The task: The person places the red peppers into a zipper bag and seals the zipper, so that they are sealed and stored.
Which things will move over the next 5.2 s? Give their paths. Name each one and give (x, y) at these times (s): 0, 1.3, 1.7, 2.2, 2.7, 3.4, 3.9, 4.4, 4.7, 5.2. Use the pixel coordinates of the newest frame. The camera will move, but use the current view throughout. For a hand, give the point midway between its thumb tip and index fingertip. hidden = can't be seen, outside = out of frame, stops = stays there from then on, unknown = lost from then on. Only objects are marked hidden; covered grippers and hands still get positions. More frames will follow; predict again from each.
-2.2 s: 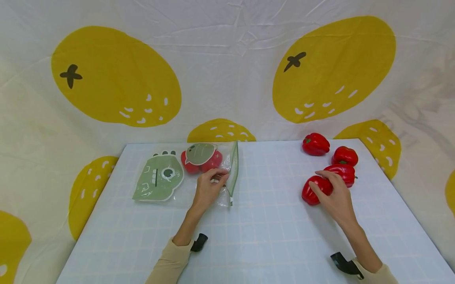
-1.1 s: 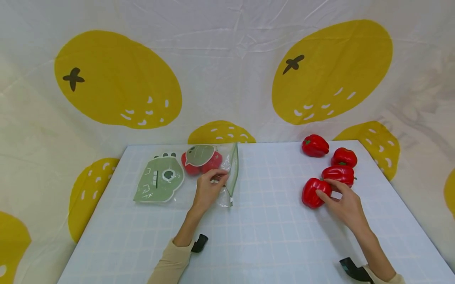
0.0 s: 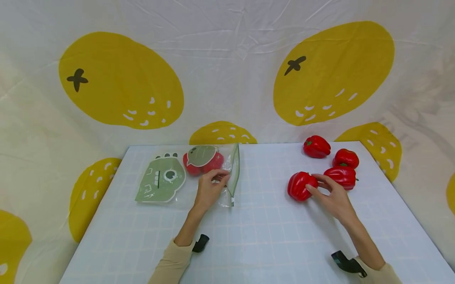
red bell pepper: (193, 163) (193, 163) (193, 163) (193, 163) (193, 163) (193, 163) (190, 162) (186, 162) (185, 163) (181, 162)
red bell pepper: (213, 162) (213, 162) (213, 162) (213, 162) (213, 162) (213, 162) (209, 163) (204, 164) (202, 165) (198, 167)
red bell pepper: (301, 186) (274, 168) (265, 164) (253, 162) (245, 160) (236, 161) (230, 162) (226, 162) (224, 164) (220, 167)
right hand: (311, 183) (284, 164) (274, 160) (261, 158) (252, 156) (242, 157) (236, 159) (234, 160) (232, 161) (229, 164)

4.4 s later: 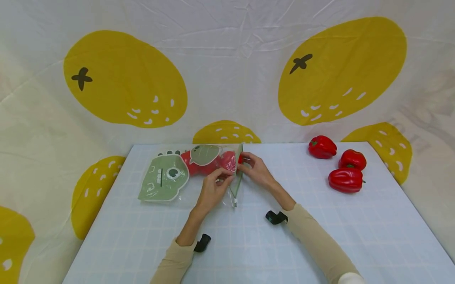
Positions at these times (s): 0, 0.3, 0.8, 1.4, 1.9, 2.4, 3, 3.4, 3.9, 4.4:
red bell pepper: (206, 164) (204, 165) (200, 167) (195, 168) (190, 168) stops
red bell pepper: (229, 163) (227, 164) (223, 167) (217, 169) (216, 171) (214, 172) (210, 173) (214, 174) stops
right hand: (237, 160) (235, 161) (232, 164) (228, 166) (225, 166) (223, 167) (221, 169) (229, 167) (242, 165) (254, 162)

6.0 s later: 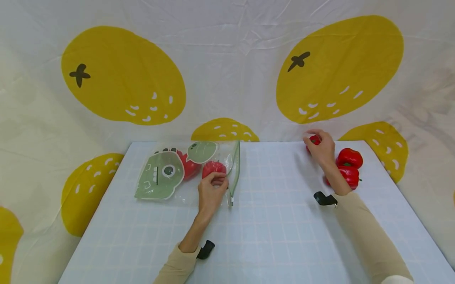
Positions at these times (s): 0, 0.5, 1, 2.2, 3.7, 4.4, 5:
red bell pepper: (319, 145) (317, 146) (317, 145) (303, 148) (267, 152) (251, 154) (243, 156)
right hand: (309, 134) (314, 139) (317, 141) (308, 141) (277, 148) (261, 150) (251, 152)

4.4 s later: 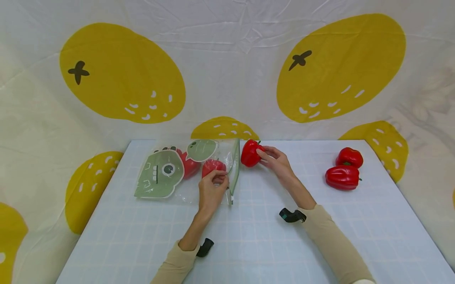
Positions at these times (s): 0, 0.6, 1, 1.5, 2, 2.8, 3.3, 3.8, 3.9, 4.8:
red bell pepper: (213, 170) (213, 170) (213, 170) (208, 173) (202, 176) (199, 179) stops
red bell pepper: (252, 153) (243, 155) (238, 155) (231, 157) (225, 159) (216, 157) (209, 158) stops
right hand: (261, 149) (251, 151) (247, 153) (239, 156) (233, 157) (228, 158) (223, 158) (226, 159) (229, 159) (251, 156)

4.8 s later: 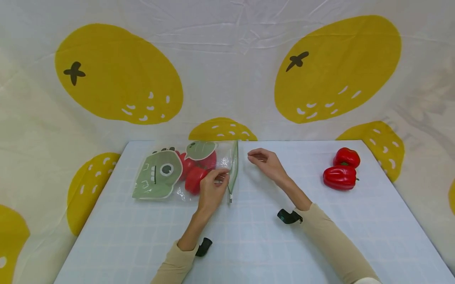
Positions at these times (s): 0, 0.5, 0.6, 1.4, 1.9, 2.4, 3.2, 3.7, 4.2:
right hand: (248, 157) (266, 154) (269, 154) (303, 152) (325, 155) (345, 163) (353, 172) (350, 176) (348, 175)

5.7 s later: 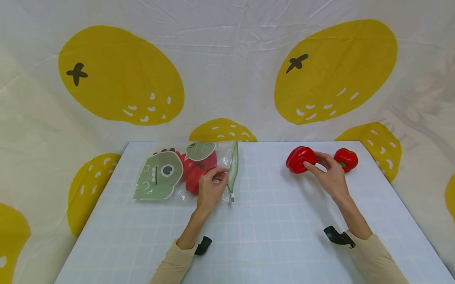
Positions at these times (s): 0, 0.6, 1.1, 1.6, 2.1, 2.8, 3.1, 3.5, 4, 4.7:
red bell pepper: (206, 159) (206, 159) (206, 159) (206, 159) (206, 159) (206, 159) (206, 159) (205, 158) (199, 157) (192, 155)
red bell pepper: (301, 159) (285, 155) (268, 152) (256, 151) (245, 153) (234, 156) (229, 157) (224, 158) (220, 159) (212, 161)
right hand: (312, 158) (294, 153) (277, 150) (263, 149) (251, 151) (239, 155) (235, 155) (231, 157) (228, 159) (221, 160)

